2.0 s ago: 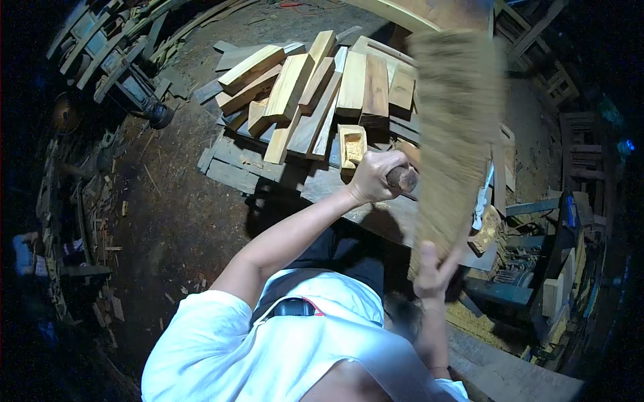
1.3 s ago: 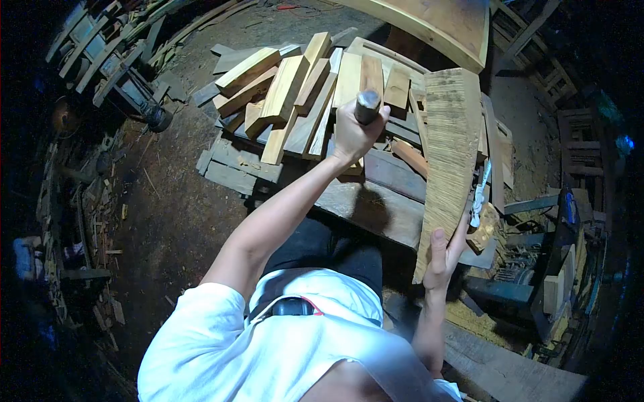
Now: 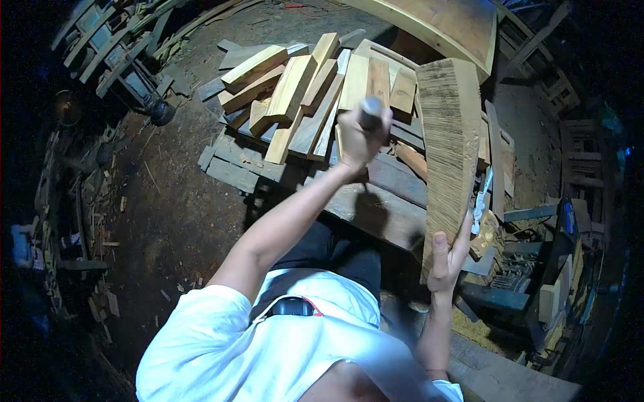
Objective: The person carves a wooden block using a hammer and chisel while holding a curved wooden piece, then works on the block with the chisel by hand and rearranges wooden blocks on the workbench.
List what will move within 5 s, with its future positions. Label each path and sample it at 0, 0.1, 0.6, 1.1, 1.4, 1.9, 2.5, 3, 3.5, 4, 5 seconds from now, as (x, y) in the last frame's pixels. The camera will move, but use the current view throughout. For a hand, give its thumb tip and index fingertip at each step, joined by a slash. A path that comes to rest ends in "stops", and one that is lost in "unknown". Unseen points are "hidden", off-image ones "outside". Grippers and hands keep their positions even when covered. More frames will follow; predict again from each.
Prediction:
wooden-handled chisel: (369, 117) (350, 98) (373, 127) (391, 165) (389, 163) (352, 90) (382, 104) (380, 106) (400, 119) (405, 117) (365, 88)
long curved wooden piece: (449, 156) (448, 162) (466, 156) (480, 143) (428, 156) (442, 178) (444, 175) (475, 130) (479, 110) (447, 108) (456, 134)
left hand: (388, 112)/(380, 121) (372, 94)/(365, 105) (394, 125)/(382, 133) (401, 170)/(395, 156) (399, 166)/(393, 159) (374, 92)/(357, 81) (396, 114)/(383, 97) (393, 117)/(380, 104) (407, 132)/(403, 110) (411, 125)/(413, 105) (371, 101)/(373, 79)
right hand: (441, 231)/(456, 198) (440, 232)/(449, 203) (460, 231)/(464, 207) (450, 234)/(464, 208) (419, 230)/(439, 194) (435, 234)/(442, 210) (437, 230)/(443, 207) (462, 205)/(469, 177) (474, 163)/(481, 125) (454, 153)/(466, 131) (461, 187)/(464, 161)

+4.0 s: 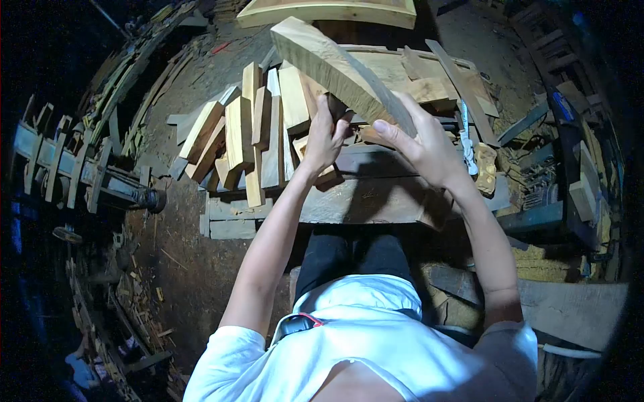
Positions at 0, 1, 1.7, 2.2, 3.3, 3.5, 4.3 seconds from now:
wooden-handled chisel: (336, 109) (285, 105) (321, 118) (297, 117) (297, 129) (342, 135) (251, 137)
long curved wooden piece: (354, 82) (377, 101) (329, 93) (345, 103) (380, 110) (382, 79) (389, 135)
left hand: (345, 113)/(337, 94) (297, 113)/(288, 92) (335, 121)/(326, 101) (310, 119)/(299, 103) (316, 114)/(315, 132) (354, 136)/(346, 129) (257, 115)/(262, 126)
right hand: (381, 123)/(390, 90) (406, 152)/(404, 121) (364, 142)/(372, 110) (372, 150)/(374, 122) (404, 162)/(403, 136) (401, 167)/(415, 126) (407, 177)/(407, 162)

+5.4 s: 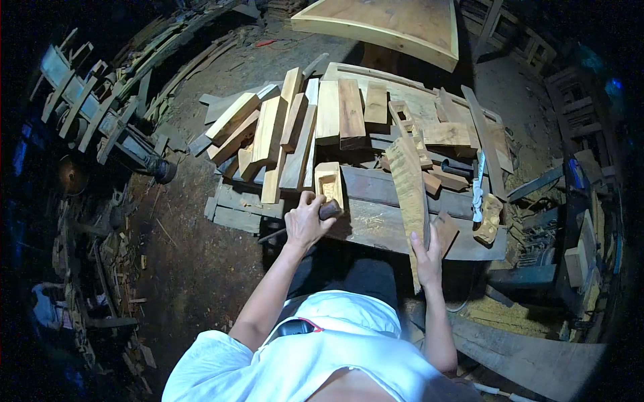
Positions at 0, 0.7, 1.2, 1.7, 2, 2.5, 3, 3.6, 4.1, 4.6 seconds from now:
wooden-handled chisel: (314, 215) (313, 240) (323, 210) (315, 135) (345, 138) (361, 141) (391, 178) (391, 170) (303, 140) (388, 171)
long curved wooden piece: (411, 199) (413, 200) (412, 203) (414, 201) (416, 202) (421, 195) (451, 157) (482, 145) (438, 183) (446, 188)
hollowed wooden block: (329, 186) (332, 193) (354, 181) (348, 185) stops
left hand: (335, 219)/(323, 196) (303, 190)/(316, 201) (347, 212)/(341, 174) (345, 124)/(337, 140) (365, 127)/(359, 146) (379, 132)/(374, 140) (421, 171)/(416, 164) (409, 164)/(400, 161) (313, 122)/(315, 135) (400, 169)/(389, 170)
right hand: (414, 233)/(422, 221) (415, 234)/(424, 222) (413, 235)/(425, 223) (415, 235)/(421, 224) (417, 236)/(422, 226) (421, 232)/(427, 220) (454, 230)/(469, 207) (451, 240)/(456, 214) (436, 230)/(439, 211) (442, 239)/(444, 223)

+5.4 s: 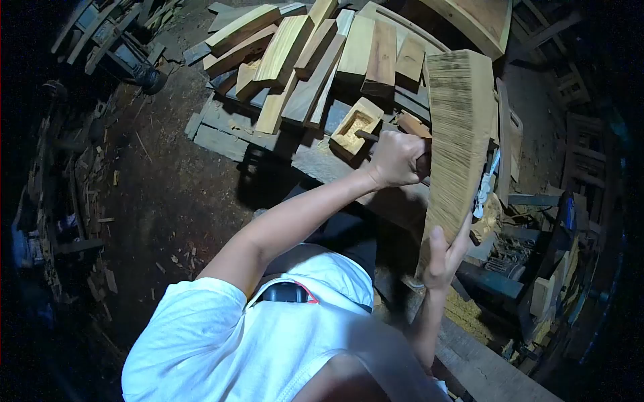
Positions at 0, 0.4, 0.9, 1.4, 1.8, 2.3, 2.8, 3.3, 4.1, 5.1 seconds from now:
wooden-handled chisel: (394, 149) (336, 68) (324, 84) (338, 93) (326, 100) (333, 115) (320, 103) (312, 98) (308, 135) (273, 150)
long curved wooden piece: (456, 151) (440, 167) (430, 127) (422, 128) (428, 133) stops
plain rectangular wooden block: (474, 119) (474, 119) (474, 119) (474, 119) (474, 119) (474, 119) (474, 119) (487, 106) (396, 167) (401, 144)
left hand: (428, 163)/(423, 152) (367, 54)/(361, 68) (352, 65)/(343, 80) (351, 63)/(341, 77) (328, 66)/(326, 86) (345, 84)/(335, 103) (349, 99)/(330, 106) (342, 97)/(329, 106) (342, 131)/(326, 136) (310, 144)/(295, 155)
right hand: (437, 227)/(456, 197) (432, 213)/(441, 193) (412, 157)/(441, 150) (420, 132)/(428, 122) (479, 220)/(502, 228) (470, 224)/(492, 235) (472, 164)/(495, 153) (485, 122)/(489, 112) (392, 179)/(408, 162) (398, 154)/(420, 142)

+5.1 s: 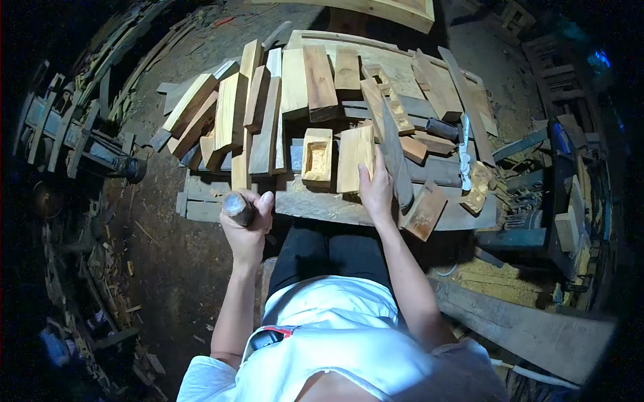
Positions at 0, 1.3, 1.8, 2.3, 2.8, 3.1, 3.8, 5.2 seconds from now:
wooden-handled chisel: (240, 211) (245, 141) (268, 126) (337, 129) (333, 133) (324, 132) (281, 126) (269, 157)
long curved wooden piece: (389, 144) (386, 130) (432, 152) (430, 123) (467, 77) (371, 122) (385, 151) (417, 134)
plain rectangular wooden block: (355, 159) (339, 163) stops
left hand: (269, 195)/(260, 209) (261, 113)/(258, 127) (287, 105)/(283, 118) (349, 124)/(341, 118) (349, 124)/(337, 124) (336, 126)/(329, 122) (299, 108)/(295, 126) (297, 130)/(287, 142)
right hand: (362, 166)/(378, 146) (387, 161)/(399, 145) (422, 199)/(423, 190) (418, 201)/(417, 183) (440, 187)/(436, 165) (386, 190)/(388, 159) (397, 203)/(399, 181) (415, 164)/(438, 151)

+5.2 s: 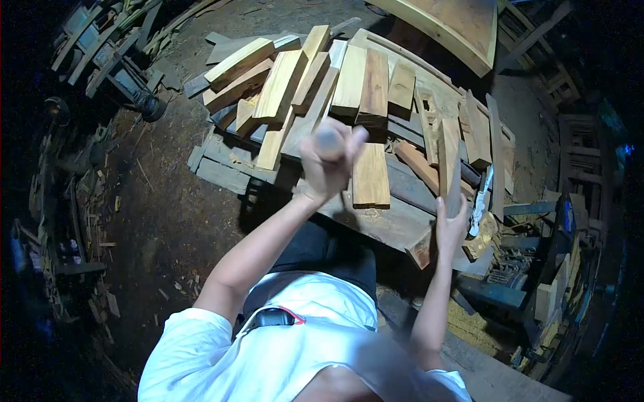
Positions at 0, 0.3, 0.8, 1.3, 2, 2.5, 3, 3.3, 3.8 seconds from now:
wooden-handled chisel: (330, 149) (377, 216) (337, 234) (367, 225) (372, 213) (367, 205) (415, 178) (418, 131) (386, 123)
hollowed wooden block: (344, 179) (344, 179) (345, 145) (474, 147) (469, 148) stops
plain rectangular wooden block: (371, 176) (371, 176) (371, 176) (371, 176) (371, 176) (428, 140) (422, 138) stops
left hand: (364, 133)/(348, 140) (402, 218)/(387, 215) (368, 237)/(352, 234) (395, 240)/(375, 232) (386, 249)/(387, 241) (380, 245)/(386, 241) (369, 225)/(394, 208) (291, 174)/(282, 147) (269, 158)/(265, 148)
right hand: (441, 199)/(463, 193) (422, 193)/(444, 175) (331, 162)/(350, 143) (472, 158)/(490, 151) (399, 168)/(415, 144) (414, 157)/(431, 134) (411, 164)/(406, 167) (405, 141)/(414, 124) (305, 148)/(323, 133)

